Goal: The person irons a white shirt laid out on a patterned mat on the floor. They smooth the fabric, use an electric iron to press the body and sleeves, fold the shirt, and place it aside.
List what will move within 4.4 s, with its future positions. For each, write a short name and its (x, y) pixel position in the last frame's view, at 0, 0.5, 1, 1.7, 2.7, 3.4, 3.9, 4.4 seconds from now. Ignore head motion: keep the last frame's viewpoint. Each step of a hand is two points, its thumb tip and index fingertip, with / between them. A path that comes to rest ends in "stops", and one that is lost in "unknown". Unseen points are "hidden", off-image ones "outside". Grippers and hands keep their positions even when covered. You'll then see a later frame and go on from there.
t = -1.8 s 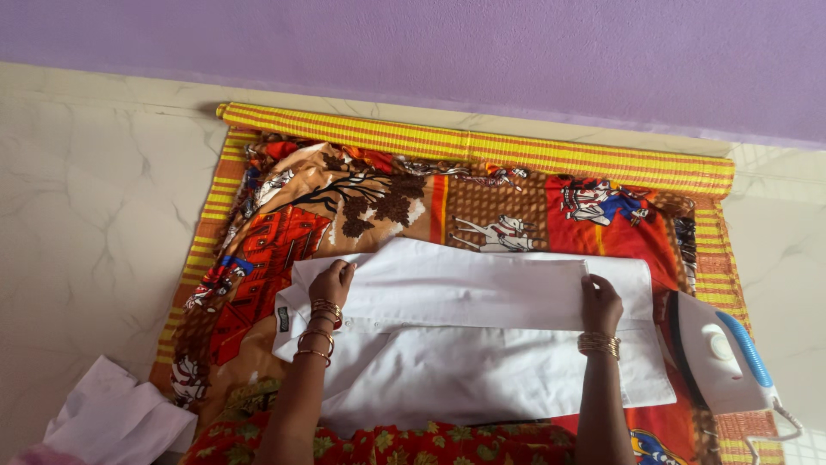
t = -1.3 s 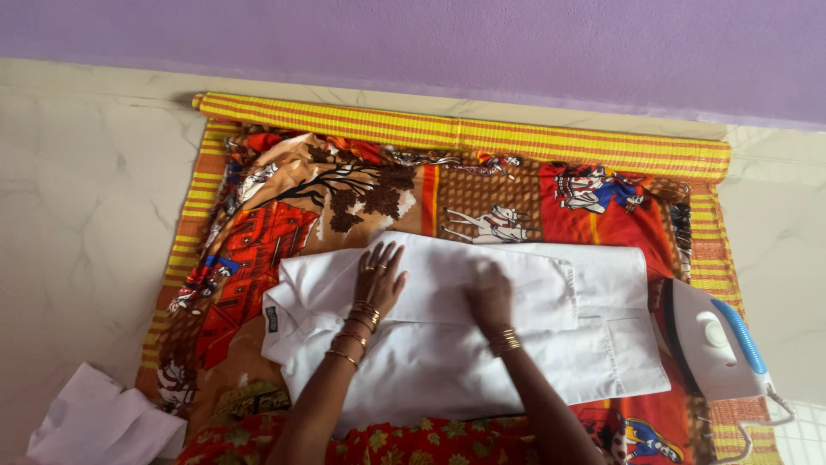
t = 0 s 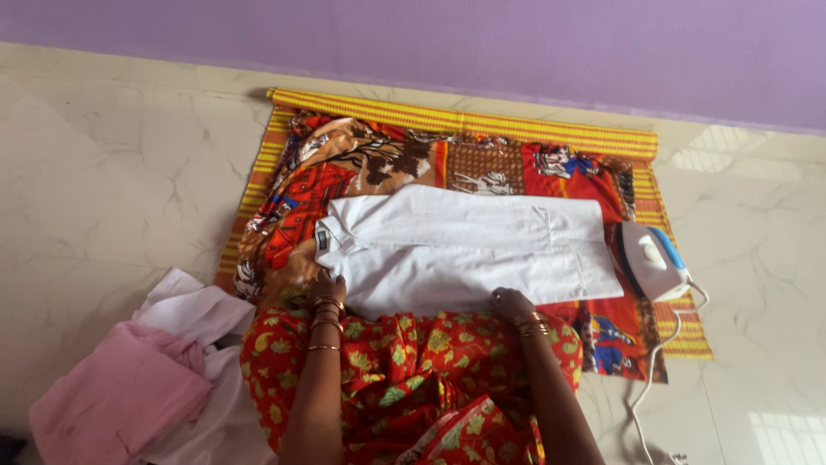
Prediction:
white and blue electric iron: (650, 261) (650, 261) (650, 261) (650, 261) (667, 282) (463, 242) (418, 241) (443, 231)
left hand: (344, 272)/(320, 263) (372, 306)/(362, 283) (377, 318)/(369, 295) (379, 317)/(370, 295) (368, 329)/(363, 301) (372, 256)/(369, 249) (383, 240)/(375, 218) (384, 243)/(376, 222)
right hand: (488, 297)/(491, 294) (573, 318)/(577, 319) (654, 360)/(668, 356) (664, 344)/(677, 336) (686, 281)/(690, 254) (478, 239)/(475, 210) (423, 238)/(423, 212) (443, 224)/(449, 200)

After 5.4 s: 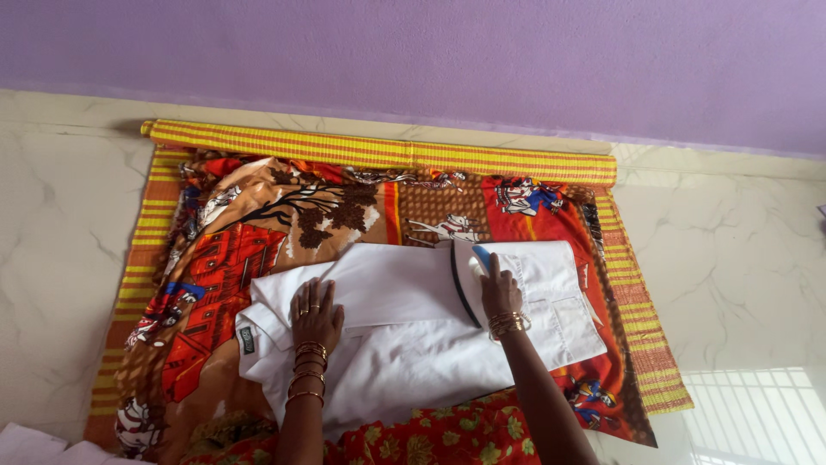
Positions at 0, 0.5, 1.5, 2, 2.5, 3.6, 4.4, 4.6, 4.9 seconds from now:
white collared shirt: (416, 329) (416, 329) (416, 329) (416, 329) (416, 329) (416, 329) (416, 329) (416, 329) (419, 307)
white and blue electric iron: (478, 282) (512, 290) (552, 305) (565, 282) (582, 302) (642, 334) stops
left hand: (340, 308)/(330, 281) (340, 309)/(330, 282) (342, 309)/(332, 282) (341, 311)/(332, 283) (340, 311)/(330, 284) (340, 315)/(328, 285) (295, 348)/(258, 333) (283, 353)/(243, 339) (281, 349)/(235, 340)
right hand: (481, 278)/(495, 253) (516, 286)/(531, 263) (555, 304)/(572, 282) (569, 277)/(589, 259) (587, 301)/(609, 283) (563, 408)/(560, 390) (552, 346)/(556, 327) (535, 316)/(532, 315) (550, 326)/(547, 325)

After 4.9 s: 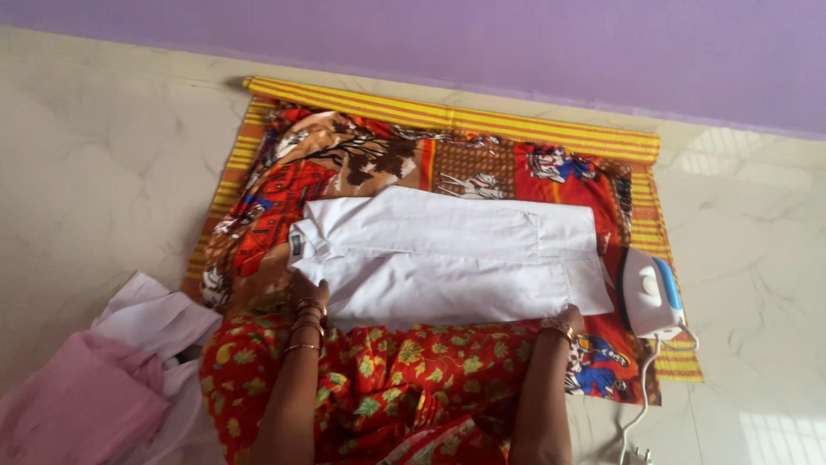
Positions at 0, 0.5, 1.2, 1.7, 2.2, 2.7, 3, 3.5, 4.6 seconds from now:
white collared shirt: (445, 258) (460, 281) (465, 269) (458, 274) (459, 272) (414, 250) (429, 252) (436, 287) (450, 276)
left hand: (326, 278)/(292, 264) (467, 256)/(465, 230) (544, 250)/(553, 220) (535, 239)/(537, 237) (528, 236)/(531, 229) (430, 217)/(435, 202) (463, 208)/(465, 191) (542, 284)/(560, 252) (356, 269)/(358, 261)
right hand: (573, 295)/(571, 295) (590, 323)/(588, 328) (569, 316)/(575, 318) (569, 314)/(570, 314) (548, 286)/(551, 283) (450, 258)/(461, 248) (512, 258)/(509, 251) (599, 296)/(587, 285) outside

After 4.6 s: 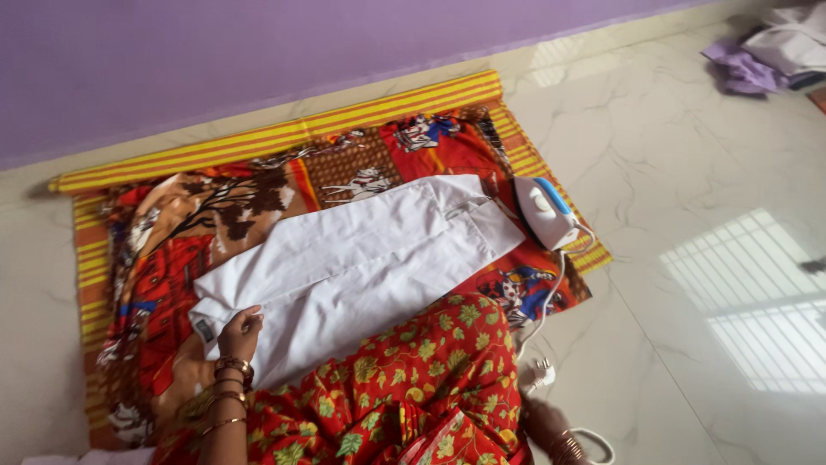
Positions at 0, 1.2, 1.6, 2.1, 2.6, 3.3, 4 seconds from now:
white collared shirt: (355, 274) (353, 275) (350, 275) (344, 267) (457, 231) (684, 310) (674, 334)
left hand: (260, 317)/(259, 308) (226, 349)/(219, 384) (216, 335)/(221, 355) (188, 323)/(202, 324) (291, 193)/(305, 189) (651, 145)/(637, 147) (407, 269)/(407, 266)
right hand: (518, 403)/(518, 393) (455, 199)/(466, 204) (453, 205)/(456, 207) (456, 184)/(459, 189) (635, 191)/(625, 188) (737, 250)/(740, 249) (670, 335)/(682, 326)

